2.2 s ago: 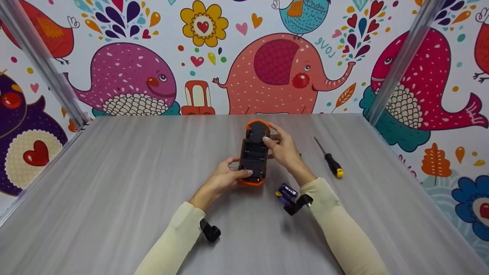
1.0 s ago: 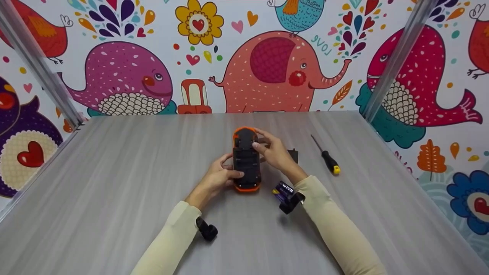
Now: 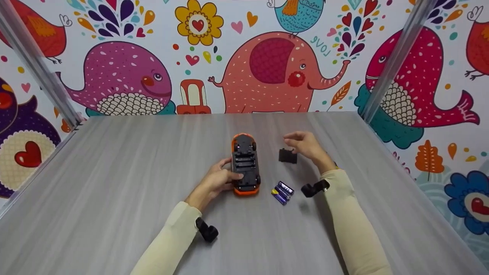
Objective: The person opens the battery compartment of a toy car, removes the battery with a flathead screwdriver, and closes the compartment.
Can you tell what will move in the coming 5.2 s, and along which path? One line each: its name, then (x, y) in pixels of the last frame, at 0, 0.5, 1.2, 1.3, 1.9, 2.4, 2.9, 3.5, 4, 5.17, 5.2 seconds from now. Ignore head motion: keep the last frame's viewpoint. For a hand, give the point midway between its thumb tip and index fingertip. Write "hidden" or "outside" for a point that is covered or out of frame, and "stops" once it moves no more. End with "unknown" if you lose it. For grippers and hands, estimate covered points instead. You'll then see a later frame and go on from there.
black battery cover: (288, 156) (288, 156) (288, 156) (287, 156) (287, 156) (284, 156) (280, 145) (271, 141) (259, 147) (246, 161) (246, 161)
right hand: (284, 142) (295, 151) (293, 155) (292, 155) (293, 156) (290, 154) (288, 142) (278, 136) (266, 143) (253, 156) (253, 156)

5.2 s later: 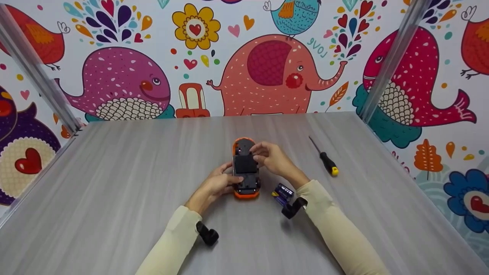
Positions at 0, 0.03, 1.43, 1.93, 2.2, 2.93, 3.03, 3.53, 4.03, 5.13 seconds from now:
orange toy car: (245, 168) (245, 168) (246, 168) (246, 168) (246, 168) (244, 167) (243, 166) (238, 159) (243, 155) (249, 156)
black battery cover: (245, 163) (245, 163) (245, 166) (245, 166) (245, 166) (244, 165) (243, 164) (237, 158) (246, 153) hidden
left hand: (239, 174) (239, 174) (239, 174) (239, 174) (239, 174) (238, 173) (237, 172) (230, 165) (234, 160) (235, 153)
right hand: (252, 159) (252, 159) (253, 155) (253, 157) (253, 157) (251, 156) (251, 156) (248, 150) (246, 151) (252, 151)

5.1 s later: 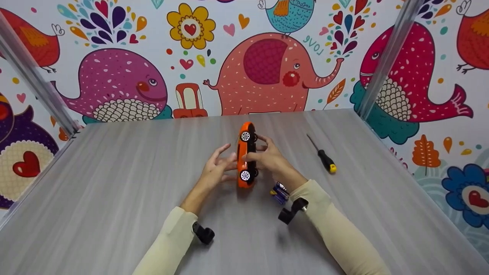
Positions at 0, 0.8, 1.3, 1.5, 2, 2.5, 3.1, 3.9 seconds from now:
orange toy car: (247, 155) (239, 154) (238, 153) (239, 152) (239, 151) (239, 154) (238, 155) (237, 164)
left hand: (233, 153) (230, 154) (231, 159) (230, 158) (231, 160) (231, 161) (228, 159) (227, 167)
right hand: (249, 150) (243, 148) (242, 147) (243, 146) (245, 147) (245, 152) (247, 152) (246, 160)

